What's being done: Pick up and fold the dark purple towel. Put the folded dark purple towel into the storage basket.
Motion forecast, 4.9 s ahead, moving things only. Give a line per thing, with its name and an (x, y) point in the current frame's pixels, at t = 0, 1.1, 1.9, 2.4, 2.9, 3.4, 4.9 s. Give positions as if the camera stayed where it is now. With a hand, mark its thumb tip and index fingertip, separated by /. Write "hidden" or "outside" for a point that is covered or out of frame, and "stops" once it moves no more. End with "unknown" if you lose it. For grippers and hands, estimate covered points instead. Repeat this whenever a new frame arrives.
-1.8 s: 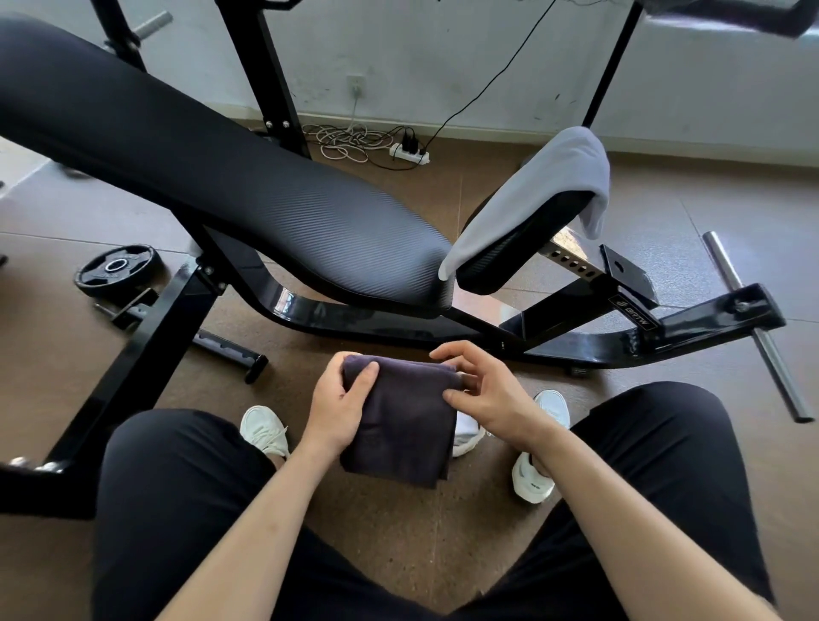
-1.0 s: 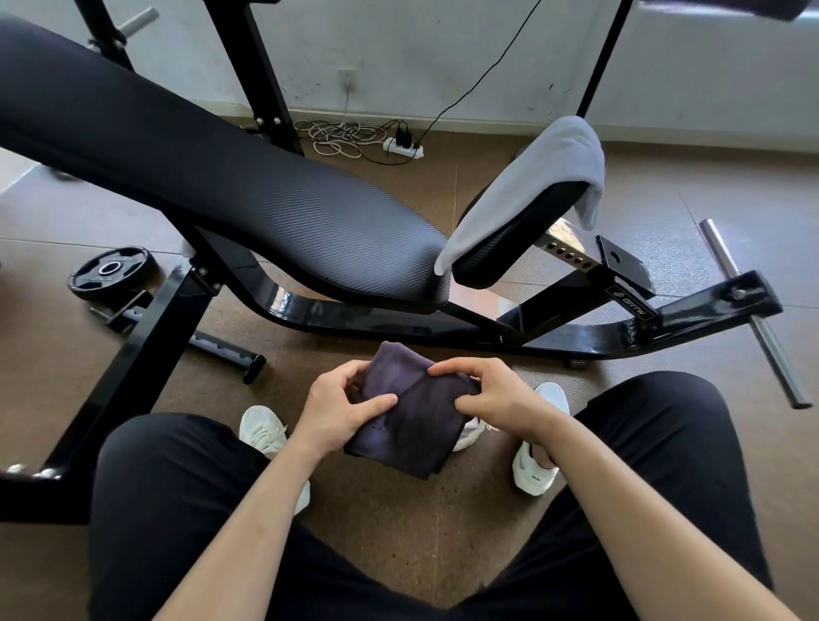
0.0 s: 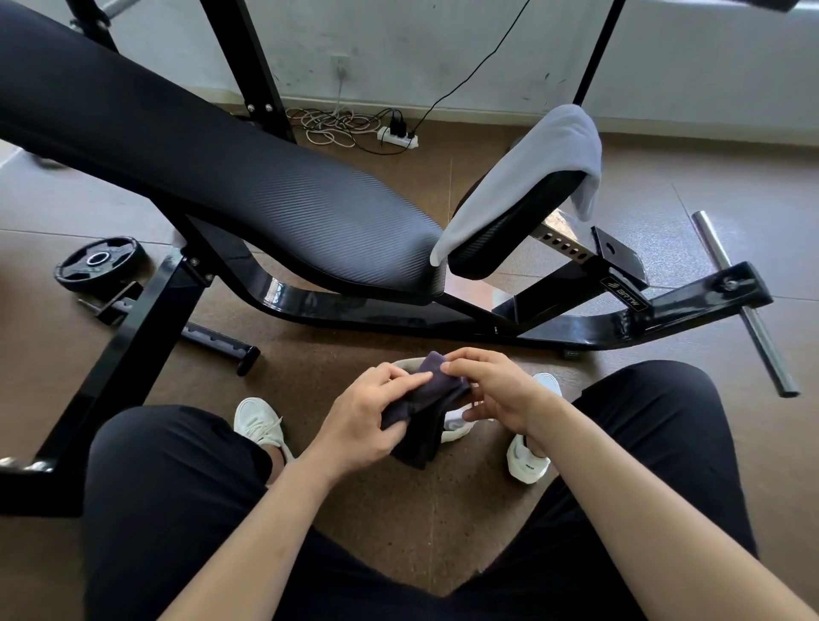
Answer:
dark purple towel: (424, 407) (420, 354) (417, 370) (419, 380) (425, 378) (427, 402) (405, 397)
left hand: (407, 417)/(428, 370) (387, 370)/(385, 350) (365, 352)/(383, 371) (409, 412)/(396, 362) (430, 428)/(430, 356) (439, 439)/(428, 382) (383, 403)/(371, 378)
right hand: (443, 369)/(437, 369) (464, 349)/(449, 355) (460, 348)/(454, 354) (447, 359)/(438, 342) (442, 347)/(446, 314) (424, 419)/(423, 368) (396, 409)/(409, 377)

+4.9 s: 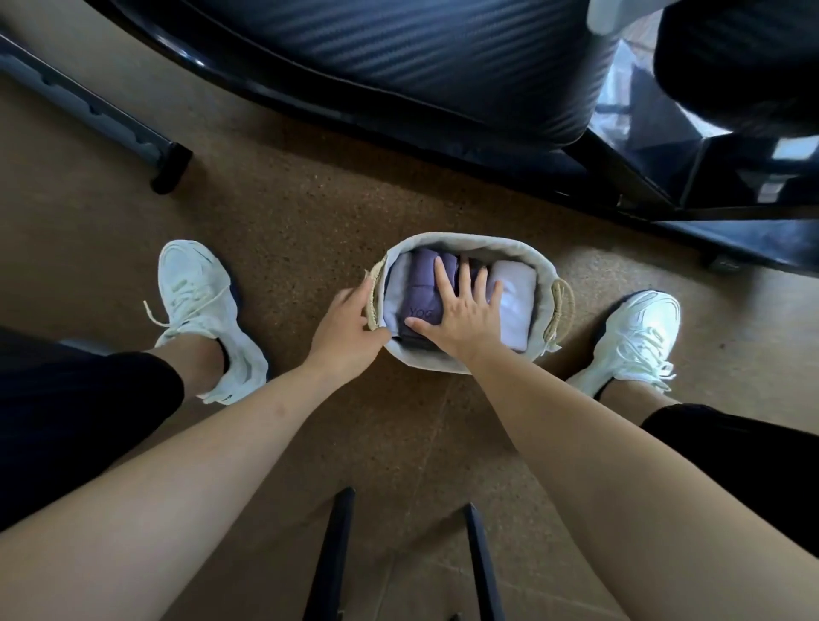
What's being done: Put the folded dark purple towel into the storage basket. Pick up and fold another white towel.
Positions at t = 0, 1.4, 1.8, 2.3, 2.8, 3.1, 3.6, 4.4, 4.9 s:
dark purple towel: (427, 292) (432, 310) stops
white towel: (621, 13) (621, 13) outside (706, 39) (517, 277) (468, 349) (416, 375) (499, 301) (499, 310)

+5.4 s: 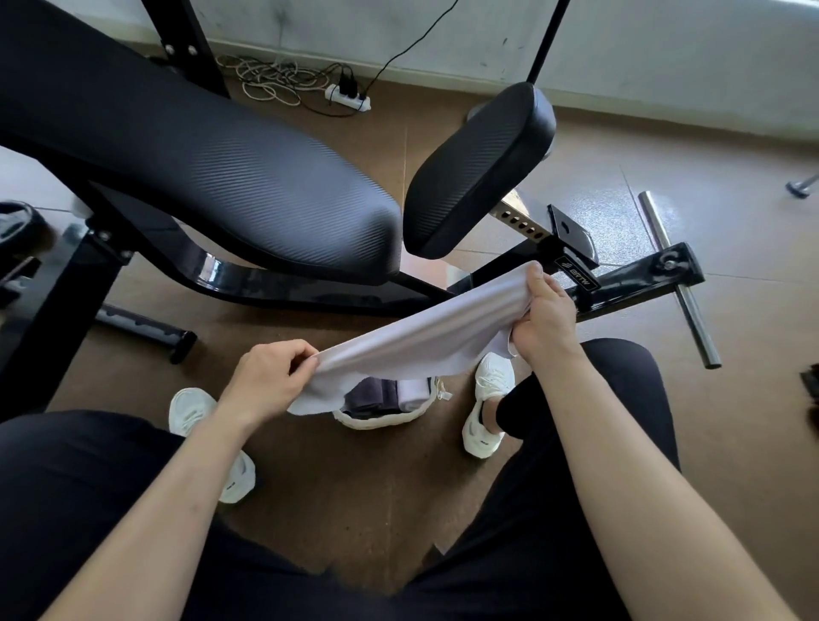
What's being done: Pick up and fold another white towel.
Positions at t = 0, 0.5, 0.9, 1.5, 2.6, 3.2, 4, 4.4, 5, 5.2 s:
white towel: (412, 343) (378, 385) (379, 393) (401, 362) (373, 377) (358, 384) (378, 370) (399, 352) (385, 338) (377, 341)
left hand: (313, 358)/(319, 364) (350, 341)/(362, 344) (369, 354)/(377, 356) (341, 361)/(355, 353) (358, 341)/(361, 336) (361, 346)/(364, 337) (375, 365)/(365, 336) (352, 385)/(356, 386) (301, 314)/(313, 307) (292, 303)/(307, 312)
right hand: (526, 265)/(523, 274) (422, 319)/(416, 300) (379, 351)/(382, 356) (442, 291)/(445, 305) (421, 305)/(421, 311) (368, 334)/(362, 328) (386, 330)/(379, 331) (431, 283)/(424, 287) (480, 295)/(475, 298) (476, 303)/(471, 309)

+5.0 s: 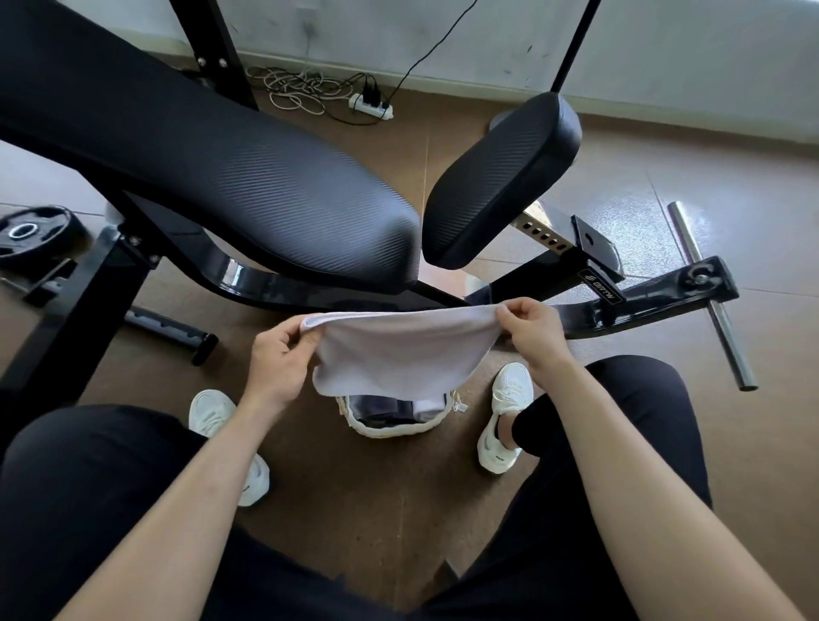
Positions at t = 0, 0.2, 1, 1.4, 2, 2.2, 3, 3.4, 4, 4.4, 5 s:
white towel: (401, 351) (392, 353) (363, 374) (360, 341) (376, 351) (370, 352) (390, 367) (377, 386) (401, 376) (384, 372) (367, 396)
left hand: (317, 325)/(330, 318) (309, 313)/(323, 323) (283, 315)/(293, 315) (268, 311)/(278, 316) (268, 309)/(278, 319) (272, 310)/(281, 317) (380, 349)/(380, 342) (370, 358)/(391, 346) (368, 367)/(360, 332) (353, 338)/(355, 331) (364, 342)/(366, 328)
right hand: (499, 308)/(494, 312) (494, 317)/(489, 323) (445, 346)/(448, 348) (436, 354)/(436, 353) (462, 326)/(463, 329) (466, 325)/(465, 328) (399, 341)/(399, 342) (383, 361)/(396, 346) (421, 349)/(422, 342) (431, 344)/(435, 338) (388, 363)/(386, 339)

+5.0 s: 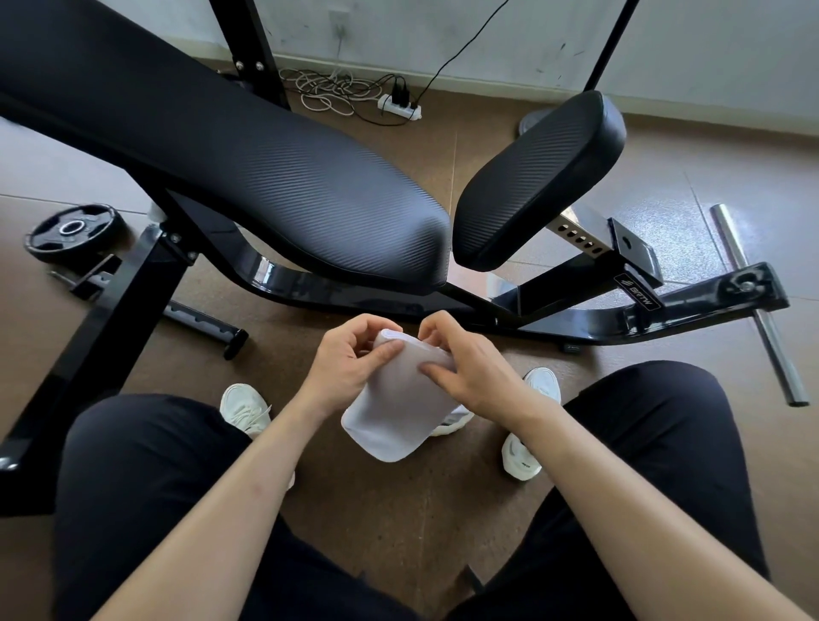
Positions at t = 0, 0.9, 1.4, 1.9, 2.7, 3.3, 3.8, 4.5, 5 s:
white towel: (401, 397) (490, 340) (487, 345) (466, 344) (446, 349) (429, 357) (413, 376) (424, 365) (409, 380)
left hand: (399, 343)/(401, 329) (421, 389)/(427, 376) (393, 355)/(389, 343) (366, 340)/(352, 340) (346, 319)/(354, 324) (367, 324)/(380, 324) (405, 345)/(401, 342) (396, 340)/(368, 301) (394, 330)/(388, 333)
right hand: (422, 365)/(421, 340) (553, 297)/(535, 273) (589, 312)/(579, 277) (573, 318)/(563, 287) (538, 315)/(533, 286) (488, 346)/(466, 311) (423, 366)/(413, 336) (451, 342)/(448, 309) (446, 367)/(432, 322)

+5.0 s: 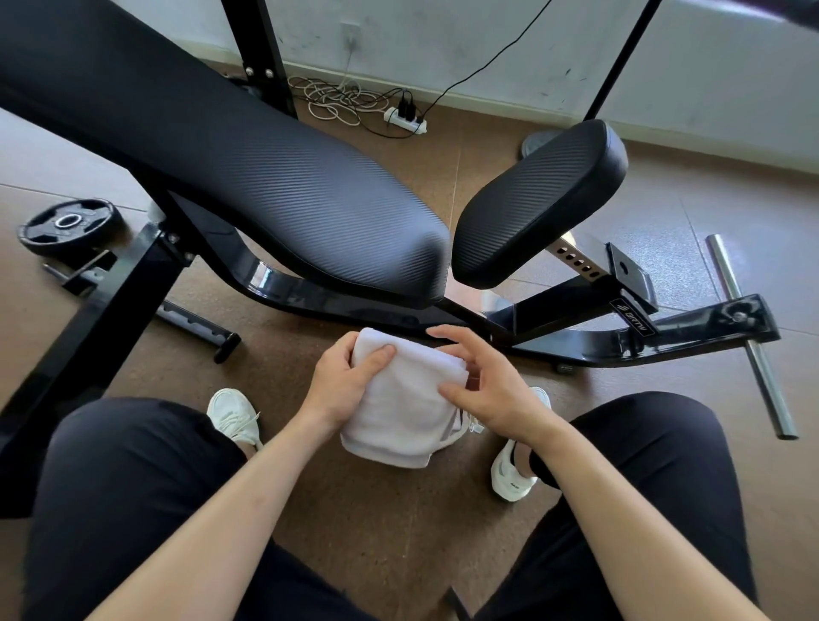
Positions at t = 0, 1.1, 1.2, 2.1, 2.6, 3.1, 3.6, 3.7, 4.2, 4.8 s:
white towel: (403, 398) (418, 389) (423, 384) (427, 359) (421, 364) (419, 375) (422, 378) (418, 364) (404, 366) (395, 368)
left hand: (390, 346)/(384, 348) (409, 404)/(413, 343) (405, 409)/(420, 350) (398, 359)/(395, 330) (386, 354)/(390, 331) (402, 374)/(385, 372) (418, 395)/(426, 342) (403, 375)/(414, 329) (390, 355)/(412, 341) (387, 353)/(399, 341)
right hand: (441, 386)/(429, 340) (443, 383)/(434, 354) (449, 361)/(438, 354) (476, 342)/(460, 354) (467, 353)/(455, 360) (455, 353)/(444, 348) (444, 342)/(436, 328) (451, 335)/(449, 315) (422, 375)/(422, 360) (418, 388)/(418, 381)

